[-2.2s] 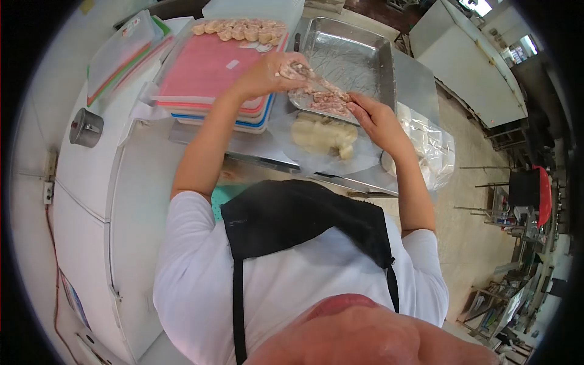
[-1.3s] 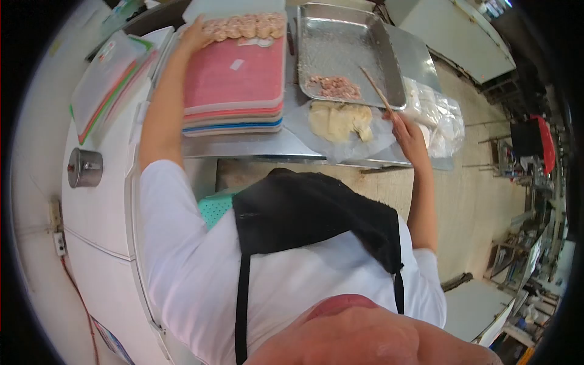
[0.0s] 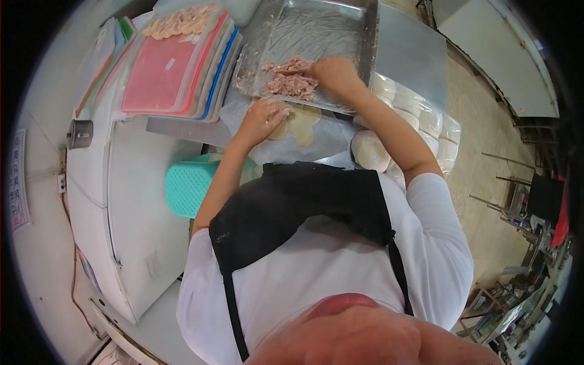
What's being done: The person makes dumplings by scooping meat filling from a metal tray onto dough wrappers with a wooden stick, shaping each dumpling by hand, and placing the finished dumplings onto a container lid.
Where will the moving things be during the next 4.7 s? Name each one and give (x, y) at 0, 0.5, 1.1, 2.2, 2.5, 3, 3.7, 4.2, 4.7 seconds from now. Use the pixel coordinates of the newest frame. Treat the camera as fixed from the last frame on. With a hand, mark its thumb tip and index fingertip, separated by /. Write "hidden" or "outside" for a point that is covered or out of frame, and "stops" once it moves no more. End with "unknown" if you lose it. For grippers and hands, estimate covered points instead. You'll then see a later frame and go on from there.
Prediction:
flat wooden stick: (308, 73) (288, 86) (274, 75) (304, 61) (309, 59) (314, 50) (320, 76) (299, 64) (321, 71)
dumpling with round dough wrapper: (284, 111) (238, 61) (234, 56) (267, 55) (269, 58) (270, 61) (255, 63) (265, 66) (268, 54)
left hand: (286, 114)/(287, 109) (226, 54)/(236, 49) (226, 55)/(229, 47) (241, 40)/(265, 36) (282, 67)/(281, 37) (280, 74)/(283, 61) (269, 69)/(269, 55) (279, 73)/(279, 64) (283, 61)/(266, 26)
right hand: (317, 74)/(323, 73) (307, 86)/(311, 87) (290, 84)/(295, 90) (327, 66)/(327, 62) (341, 66)/(337, 73) (345, 60)/(342, 55) (340, 80)/(341, 77) (333, 72)/(331, 62) (335, 74)/(334, 82)

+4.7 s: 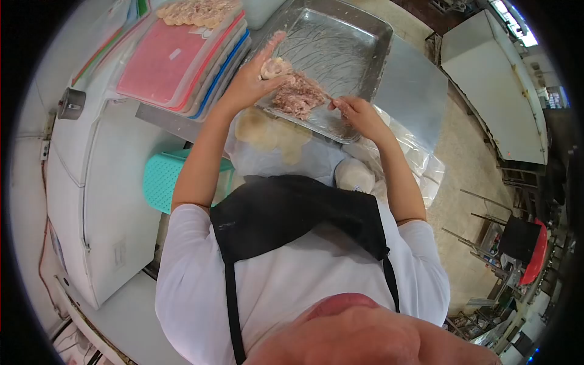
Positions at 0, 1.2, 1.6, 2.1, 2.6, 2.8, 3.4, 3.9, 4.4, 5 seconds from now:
flat wooden stick: (323, 95) (329, 77) (252, 77) (240, 52) (292, 90) (301, 79) (320, 109) (311, 96) (270, 105) (273, 66)
dumpling with round dough wrapper: (276, 69) (252, 76) (219, 71) (146, 43) (168, 16) (173, 12) hidden hidden hidden hidden
dumpling with round dough wrapper: hidden hidden hidden hidden hidden hidden hidden (264, 126) (261, 124) (241, 84)
left hand: (289, 79)/(281, 40) (271, 88)/(268, 56) (233, 86)/(231, 66) (149, 52)/(150, 37) (170, 21)/(170, 1) (177, 17)/outside (258, 132)/(262, 122) (259, 131)/(256, 127) (256, 122)/(257, 117) (233, 73)/(247, 71)
right hand: (336, 102)/(332, 108) (355, 99)/(353, 91) (290, 101)/(293, 83) (250, 91)/(253, 86) (285, 133)/(290, 127) (298, 121)/(301, 119) (348, 112)/(350, 113) (322, 103)/(324, 103) (296, 115)/(299, 116) (287, 86)/(286, 96)

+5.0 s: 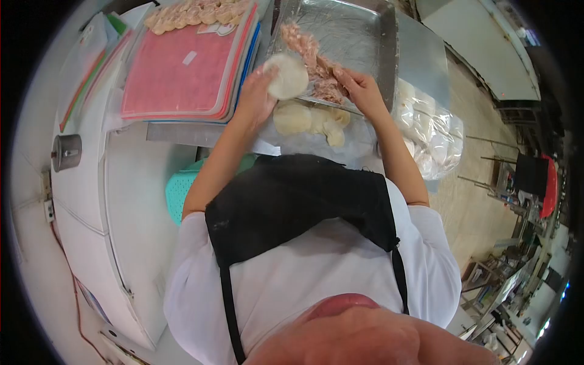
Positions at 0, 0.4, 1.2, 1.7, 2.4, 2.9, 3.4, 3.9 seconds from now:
flat wooden stick: (315, 55) (328, 74) (366, 73) (341, 72) (364, 73) (262, 75) (288, 55) (300, 66)
dumpling with round dough wrapper: (286, 77) (293, 63) (338, 67) (306, 70) (320, 75) (218, 75) (135, 36) (148, 26)
left hand: (275, 67)/(286, 62) (258, 44)/(293, 44) (355, 81)/(358, 45) (319, 77)/(313, 67) (333, 89)/(327, 69) (234, 90)/(231, 67) (137, 37)/(131, 21) (148, 16)/(150, 17)
right hand: (335, 73)/(333, 83) (354, 91)/(353, 82) (396, 91)/(385, 86) (375, 85)/(368, 76) (398, 92)/(390, 78) (310, 90)/(303, 71) (315, 95)/(313, 84) (317, 104)/(316, 95)

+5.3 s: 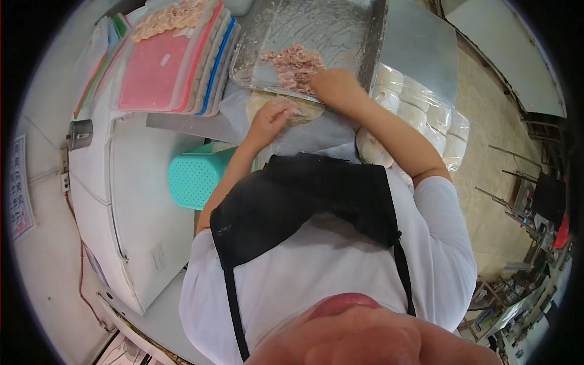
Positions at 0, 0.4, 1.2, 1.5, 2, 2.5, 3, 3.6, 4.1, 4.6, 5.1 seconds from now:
flat wooden stick: (308, 80) (289, 85) (266, 81) (288, 50) (295, 55) (336, 67) (323, 60) (295, 41) (284, 66) (245, 36) (218, 73)
dumpling with round dough wrapper: (290, 110) (252, 95) (236, 45) (249, 43) (267, 47) (238, 47) (236, 49) (260, 52) (262, 66) (200, 72) (138, 71)
left hand: (292, 116)/(294, 113) (244, 80)/(255, 77) (230, 41)/(238, 36) (233, 38)/(245, 29) (231, 36)/(268, 29) (220, 43)/(236, 29) (245, 59)/(233, 28) (274, 61)/(272, 55) (274, 81)/(277, 52) (214, 84)/(213, 62) (142, 81)/(139, 66)
right hand: (320, 87)/(321, 86) (312, 86)/(317, 83) (278, 82)/(288, 83) (305, 58)/(305, 69) (324, 71)/(325, 63) (348, 71)/(363, 73) (333, 56)/(334, 54) (333, 51)/(327, 43) (323, 78)/(317, 69) (286, 56)/(288, 45) (235, 101)/(244, 89)

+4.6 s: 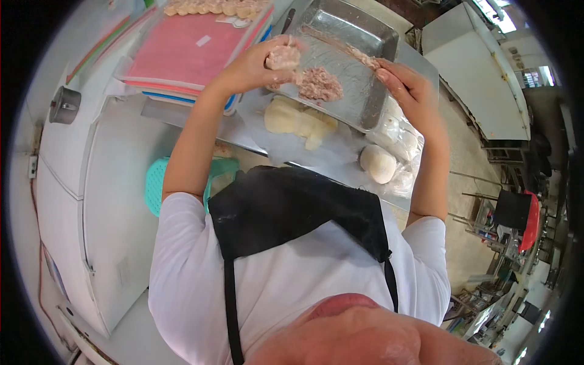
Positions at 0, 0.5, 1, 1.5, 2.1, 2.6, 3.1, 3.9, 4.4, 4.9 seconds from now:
flat wooden stick: (343, 47) (285, 67) (321, 86) (352, 100) (347, 111) (351, 94) (332, 105) (338, 93) (357, 79) (324, 60)
dumpling with round dough wrapper: (283, 58) (173, 41) (239, 24) (249, 19) stops
dumpling with round dough wrapper: hidden hidden hidden hidden hidden hidden (318, 123) (316, 129) (316, 81) (313, 54)
left hand: (299, 74)/(299, 55) (176, 52)/(176, 36) (238, 29)/outside (241, 27)/(251, 0) (234, 8)/outside (322, 139)/(326, 128) (319, 122)/(318, 120) (318, 126)/(316, 129) (319, 73)/(331, 70) (297, 35)/(320, 40)
right hand: (378, 75)/(372, 67) (306, 97)/(308, 90) (325, 127)/(323, 118) (353, 118)/(353, 109) (368, 118)/(369, 120) (367, 101)/(371, 102) (341, 111)/(346, 115) (350, 106)/(342, 114) (367, 93)/(356, 101) (339, 85)/(333, 82)

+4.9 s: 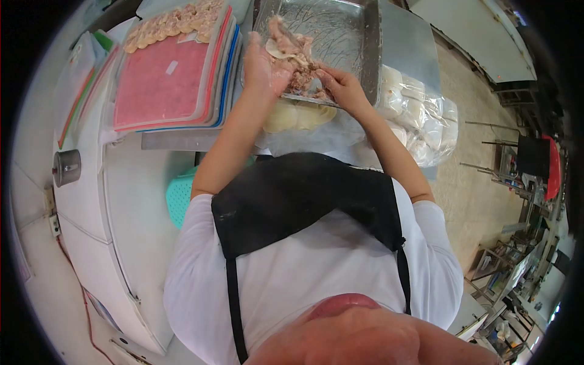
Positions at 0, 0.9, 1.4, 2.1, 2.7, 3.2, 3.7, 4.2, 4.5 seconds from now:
flat wooden stick: (299, 48) (339, 51) (329, 67) (330, 65) (346, 65) (330, 64) (236, 69) (352, 94) (344, 91)
dumpling with round dough wrapper: (284, 47) (304, 42) (300, 66) (305, 61) (298, 62) (289, 67) (180, 80) (180, 43) (195, 33)
left hand: (260, 34)/(287, 30) (312, 49)/(300, 26) (308, 78)/(303, 61) (316, 75)/(313, 49) (306, 73)/(298, 51) (302, 80)/(299, 61) (203, 89)/(198, 66) (183, 47)/(179, 26) (200, 35)/(191, 7)
right hand: (322, 72)/(316, 69) (366, 66)/(356, 77) (351, 70)/(342, 64) (365, 77)/(356, 68) (372, 71)/(372, 72) (377, 79)/(372, 65) (284, 84)/(283, 66) (363, 135)/(356, 126) (357, 119)/(348, 115)

